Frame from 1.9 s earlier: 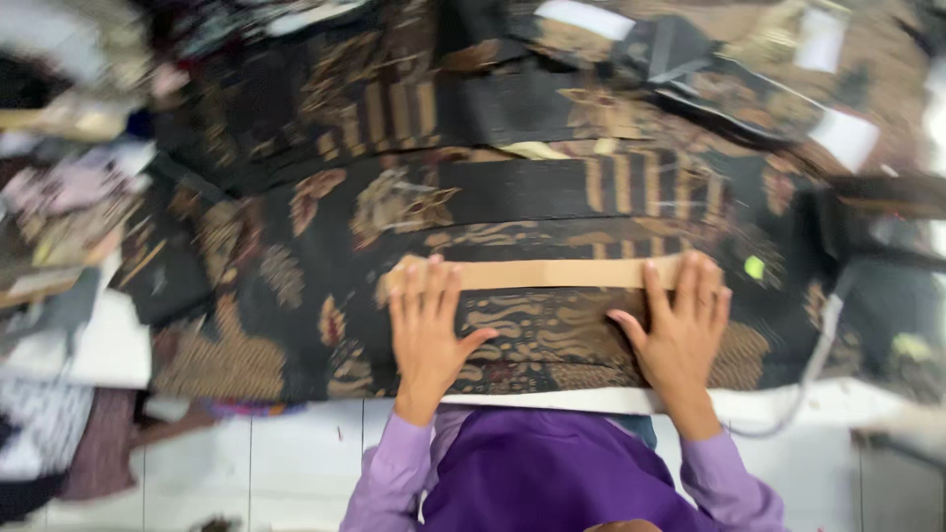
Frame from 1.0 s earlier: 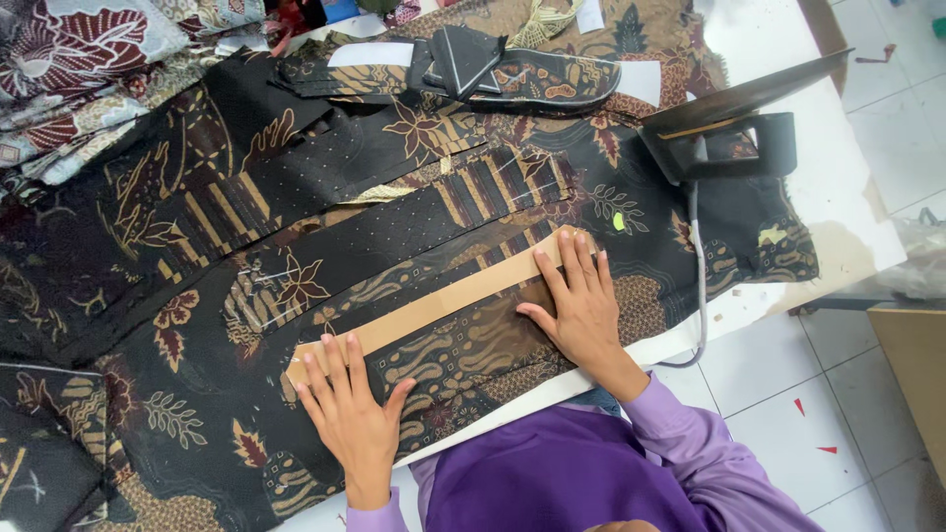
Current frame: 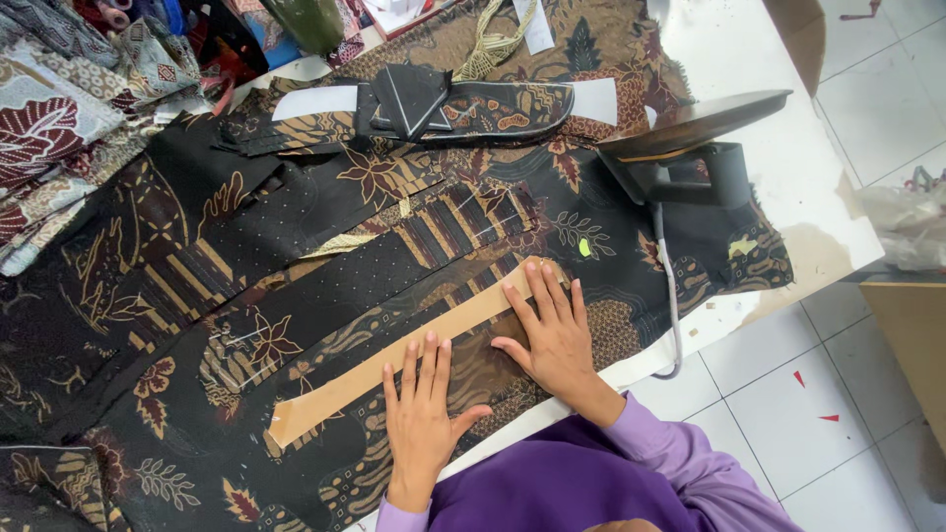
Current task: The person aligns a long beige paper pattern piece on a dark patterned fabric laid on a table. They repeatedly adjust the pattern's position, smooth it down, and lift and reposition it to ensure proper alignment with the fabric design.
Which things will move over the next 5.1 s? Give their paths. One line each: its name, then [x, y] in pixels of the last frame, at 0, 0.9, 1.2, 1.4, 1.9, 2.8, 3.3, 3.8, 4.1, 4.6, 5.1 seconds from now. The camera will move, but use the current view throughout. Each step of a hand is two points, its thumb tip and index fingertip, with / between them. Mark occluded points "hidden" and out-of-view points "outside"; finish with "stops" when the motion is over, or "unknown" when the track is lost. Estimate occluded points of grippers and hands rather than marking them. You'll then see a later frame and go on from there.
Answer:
small yellow-green tailor's chalk: [584, 247] [584, 247] [584, 247] [584, 247] [584, 247] [584, 247] [584, 247] [584, 247] [584, 247] [572, 257] [292, 402]
long beige paper pattern piece: [418, 343] [416, 358] [415, 371] [408, 376] [407, 377] [412, 370] [415, 353] [419, 358] [416, 356] [388, 381] [388, 381]
left hand: [493, 410]/[442, 342] [471, 422]/[413, 363] [424, 437]/[353, 399] [395, 445]/[315, 424] [397, 444]/[313, 426] [399, 434]/[310, 421] [405, 417]/[329, 401] [410, 421]/[332, 405] [409, 417]/[331, 401] [402, 422]/[321, 404] [402, 419]/[319, 408]
right hand: [493, 342]/[508, 284] [497, 346]/[511, 297] [502, 352]/[515, 301] [503, 354]/[516, 304] [508, 352]/[520, 303] [510, 350]/[523, 302] [514, 335]/[525, 288] [512, 342]/[526, 293] [563, 292]/[574, 262] [568, 266]/[580, 268] [303, 405]/[288, 401]

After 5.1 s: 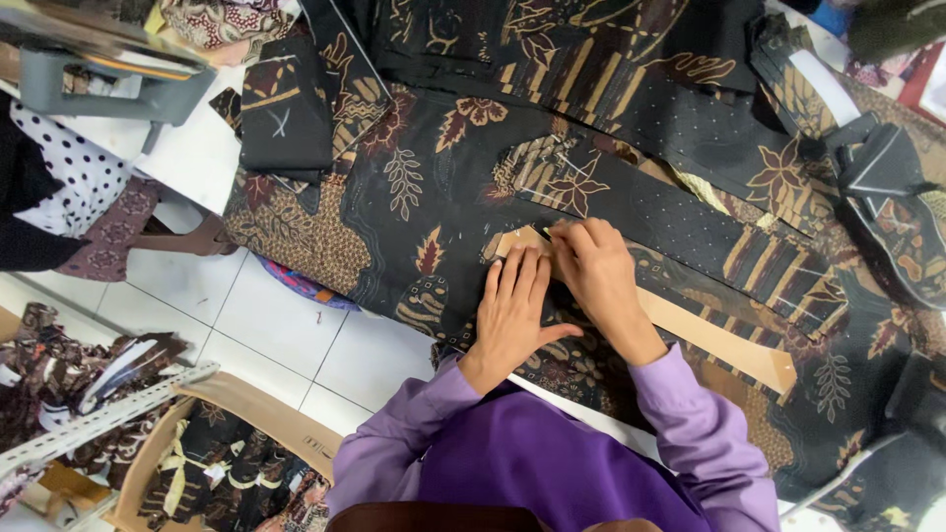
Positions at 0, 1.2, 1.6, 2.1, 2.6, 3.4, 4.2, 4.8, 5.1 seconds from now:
small yellow-green tailor's chalk: [548, 232] [535, 231] [526, 232] [526, 211] hidden hidden hidden hidden hidden
left hand: [581, 330]/[542, 255] [585, 326]/[544, 262] [583, 323]/[547, 261] [583, 324]/[545, 259] [581, 322]/[547, 261] [557, 300]/[543, 253] [522, 241]/[536, 240] stops
right hand: [559, 245]/[560, 231] [537, 245]/[534, 232] [524, 241]/[526, 231] [524, 226]/[518, 211] [515, 253]/[495, 241] [561, 248]/[559, 236] [534, 266]/[535, 257] [514, 255]/[514, 245] [529, 262]/[529, 250]

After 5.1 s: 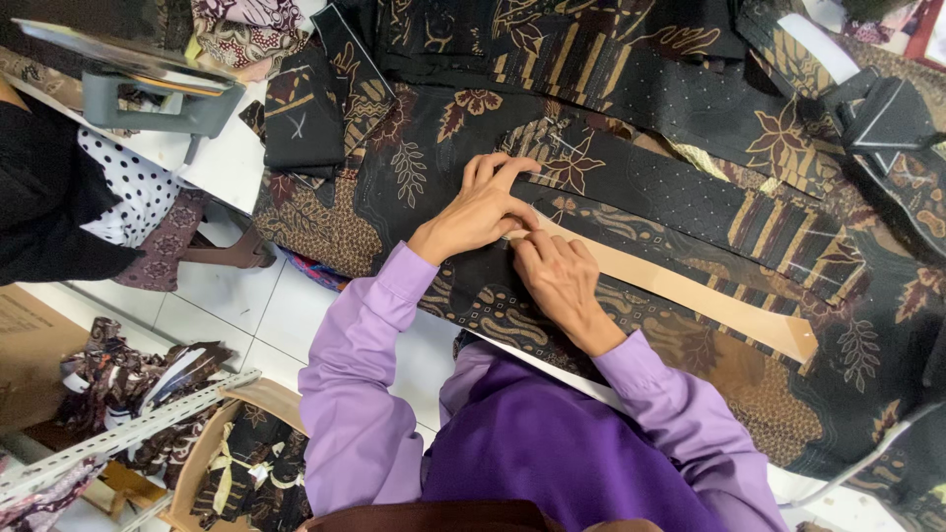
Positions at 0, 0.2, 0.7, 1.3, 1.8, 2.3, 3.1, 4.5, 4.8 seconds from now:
left hand: [519, 231]/[531, 228] [523, 232]/[533, 229] [541, 233]/[556, 231] [534, 238]/[550, 237] [543, 237]/[556, 239] [713, 357]/[747, 340] [736, 403]/[775, 344] [723, 416]/[792, 349] [724, 417]/[790, 349]
right hand: [522, 254]/[520, 242] [563, 268]/[564, 254] [639, 314]/[648, 305] [764, 350]/[778, 346] [791, 363]/[802, 360] [796, 362]/[805, 360] [797, 339]/[810, 324] [829, 369]/[837, 349] [840, 367]/[850, 346]

